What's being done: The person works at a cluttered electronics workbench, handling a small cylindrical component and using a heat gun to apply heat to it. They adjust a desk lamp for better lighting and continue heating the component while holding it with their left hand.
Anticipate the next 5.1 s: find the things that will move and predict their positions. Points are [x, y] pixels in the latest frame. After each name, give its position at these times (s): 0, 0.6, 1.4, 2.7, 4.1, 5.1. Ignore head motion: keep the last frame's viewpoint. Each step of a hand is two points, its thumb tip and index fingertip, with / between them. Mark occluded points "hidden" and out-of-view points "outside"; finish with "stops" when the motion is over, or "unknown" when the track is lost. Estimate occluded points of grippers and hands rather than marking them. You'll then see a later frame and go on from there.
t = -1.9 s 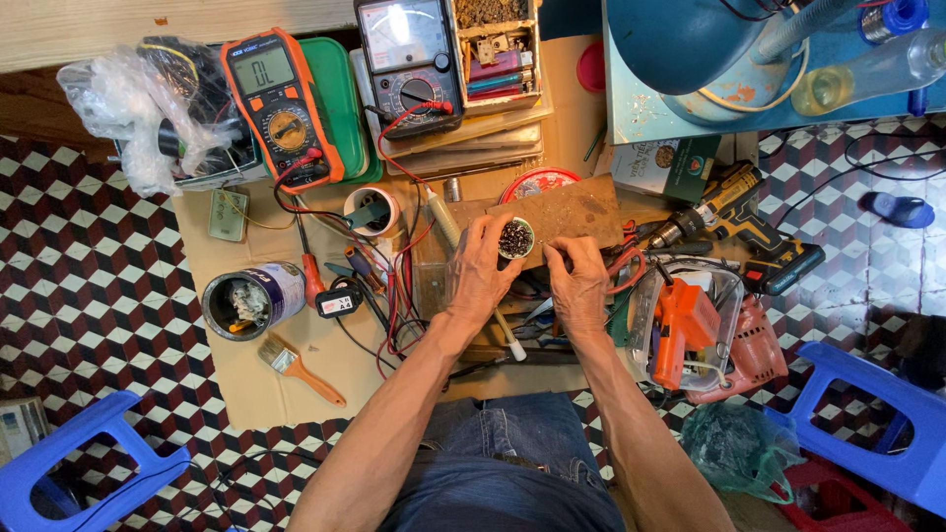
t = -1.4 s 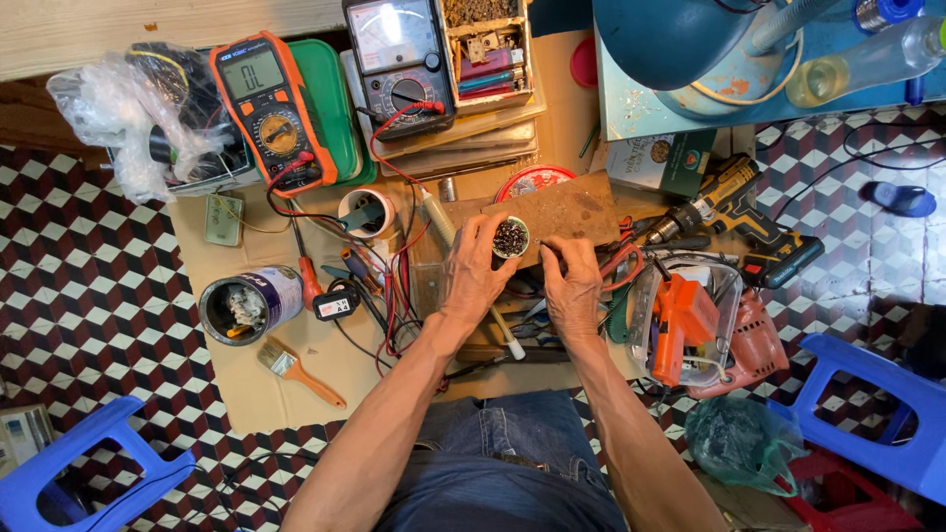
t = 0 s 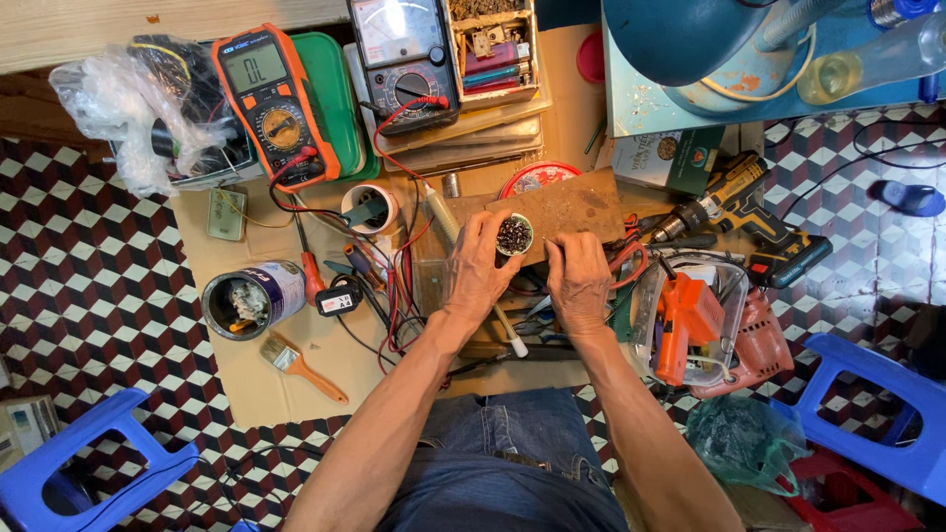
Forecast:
right hand: [552, 245]/[559, 242] [525, 226]/[532, 228] [535, 228]/[541, 228] [555, 273]/[555, 241] [574, 249]/[576, 244] [552, 269]/[554, 234]

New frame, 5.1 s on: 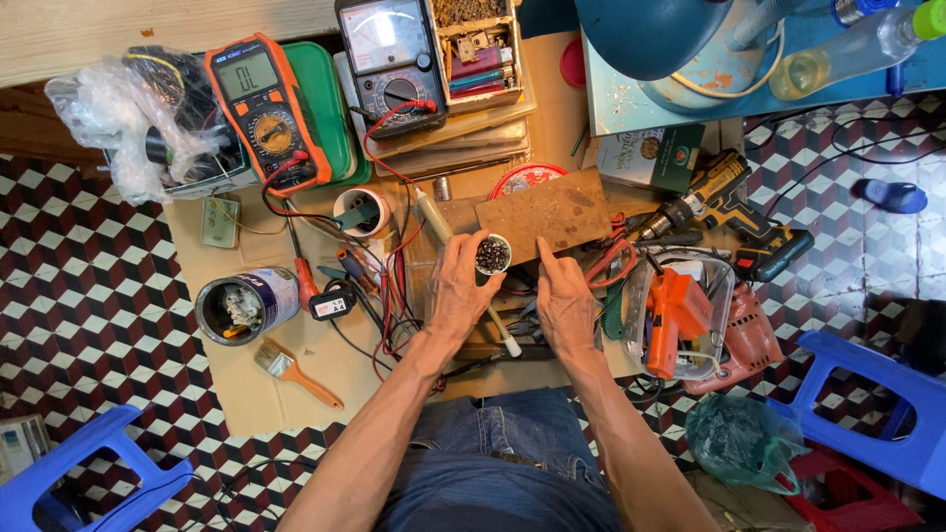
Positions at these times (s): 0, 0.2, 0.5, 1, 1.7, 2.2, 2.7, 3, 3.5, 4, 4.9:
small white cylindrical component: [492, 254] [495, 256] [509, 252] [513, 248] [517, 253] [542, 221] [534, 232] [522, 239] [555, 229] [530, 211] [593, 203]
orange soldering heat gun: [677, 310] [677, 310] [677, 310] [677, 310] [677, 310] [677, 310] [677, 310] [699, 320] [809, 435] [758, 336] [759, 250]
left hand: [501, 274]/[485, 232] [503, 278]/[489, 235] [510, 275]/[502, 228] [514, 272]/[507, 225] [519, 278]/[511, 227] [541, 244]/[538, 191] [538, 253]/[535, 204] [528, 257]/[521, 213] [561, 248]/[561, 195] [536, 235]/[529, 187] [594, 220]/[583, 176]
right hand: [541, 273]/[542, 239] [540, 279]/[539, 240] [557, 257]/[552, 241] [534, 243]/[530, 241] [532, 240]/[530, 241] [586, 205]/[564, 211] [726, 363]/[713, 361] [682, 330]/[653, 336] [719, 434]/[699, 416] [695, 351]/[699, 327] [693, 263]/[683, 265]

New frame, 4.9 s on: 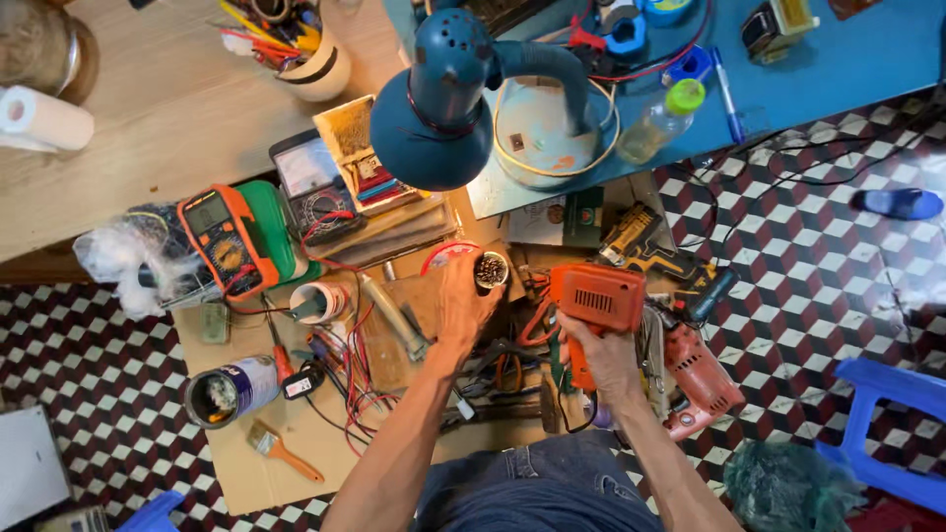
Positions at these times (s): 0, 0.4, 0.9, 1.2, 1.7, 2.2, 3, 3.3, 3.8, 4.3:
orange soldering heat gun: [597, 301] [573, 284] [569, 284] [566, 284] [567, 286] [565, 284] stops
right hand: [561, 317]/[560, 319] [545, 306]/[544, 306] [543, 304]/[542, 303] [540, 304]/[539, 302] stops

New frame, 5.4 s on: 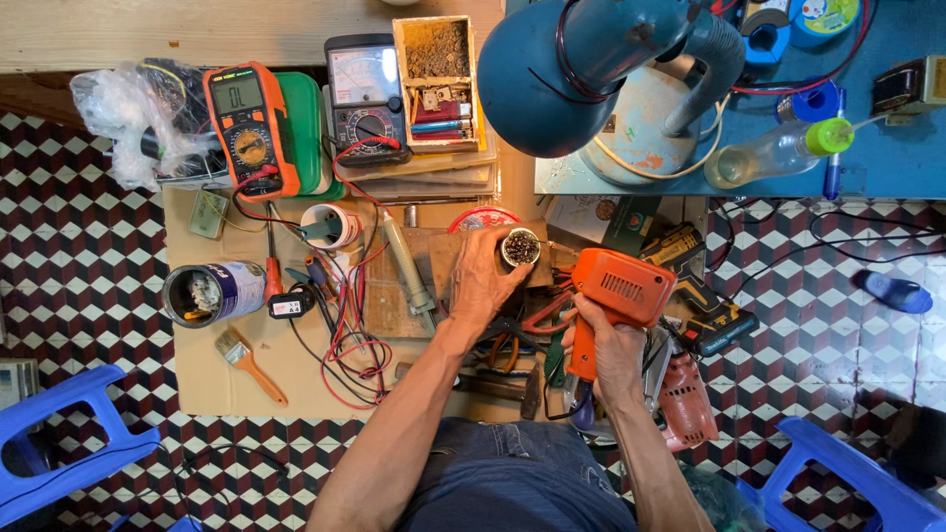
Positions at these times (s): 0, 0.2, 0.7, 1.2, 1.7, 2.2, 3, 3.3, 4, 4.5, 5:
orange soldering heat gun: [619, 290] [618, 290] [616, 289] [617, 288] [619, 288] [618, 284] [615, 282] [606, 277] [599, 277] [608, 288] [613, 298]
right hand: [580, 301]/[578, 296] [580, 302]/[577, 299] [577, 303]/[576, 298] [579, 302]/[578, 298] [583, 299]/[579, 295] [578, 296]/[576, 295] [576, 296]/[574, 292] [566, 292]/[562, 288] [560, 293]/[561, 292] [564, 307]/[567, 302] [566, 317]/[571, 309]

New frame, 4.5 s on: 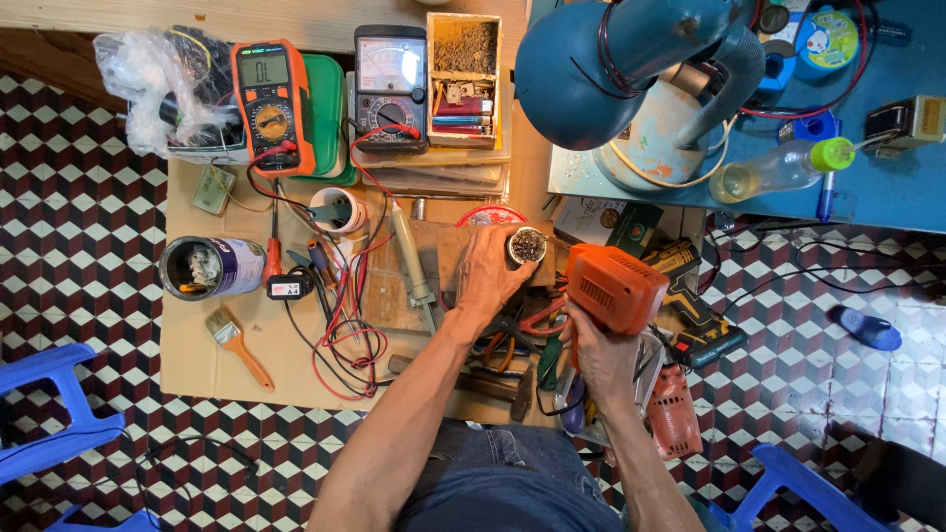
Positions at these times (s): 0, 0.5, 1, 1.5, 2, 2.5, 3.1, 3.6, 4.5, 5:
orange soldering heat gun: [613, 290] [618, 299] [663, 285] [667, 247] [663, 253] [666, 251] [663, 252] [659, 246] [652, 237] [651, 234]
left hand: [531, 263]/[518, 228] [529, 271]/[507, 223] [483, 250]/[481, 243] [555, 158]/[561, 132] [587, 177]/[592, 123] [598, 175]/[603, 129] [595, 182]/[601, 130] [597, 190]/[608, 134] [577, 183]/[582, 129] [581, 182]/[591, 133]
right hand: [570, 305]/[572, 301] [572, 314]/[576, 307] [612, 280]/[609, 270] [623, 239]/[618, 238] [621, 245]/[617, 241] [623, 242]/[619, 239] [624, 242]/[619, 238] [619, 236]/[615, 234] [606, 230]/[605, 230] [605, 229]/[606, 226]

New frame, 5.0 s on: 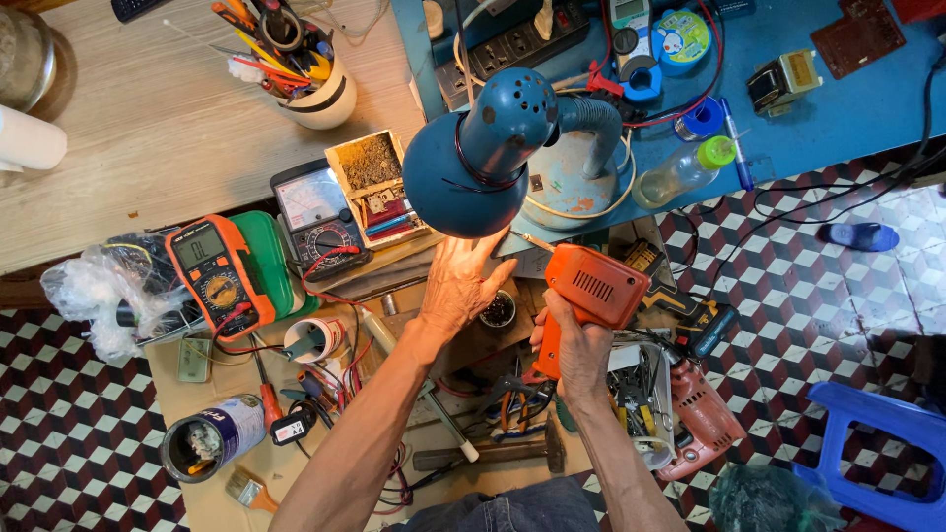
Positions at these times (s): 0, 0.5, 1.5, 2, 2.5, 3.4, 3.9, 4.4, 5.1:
orange soldering heat gun: [594, 288] [594, 288] [592, 291] [597, 291] [598, 292] [591, 377] [593, 380] [587, 380] [576, 366]
left hand: [514, 264]/[504, 221] [502, 256]/[490, 218] [503, 257]/[486, 219] [503, 256]/[485, 218] [481, 262]/[467, 236] [498, 345]/[476, 292] [498, 335]/[485, 282] [498, 335]/[479, 298] [497, 339]/[480, 296]
right hand: [551, 299]/[553, 294] [549, 298]/[551, 296] [550, 302]/[550, 295] [553, 302]/[554, 293] [554, 303]/[555, 295] [550, 388]/[549, 377] [552, 391]/[549, 381] [546, 390]/[546, 382] [538, 377]/[539, 373]

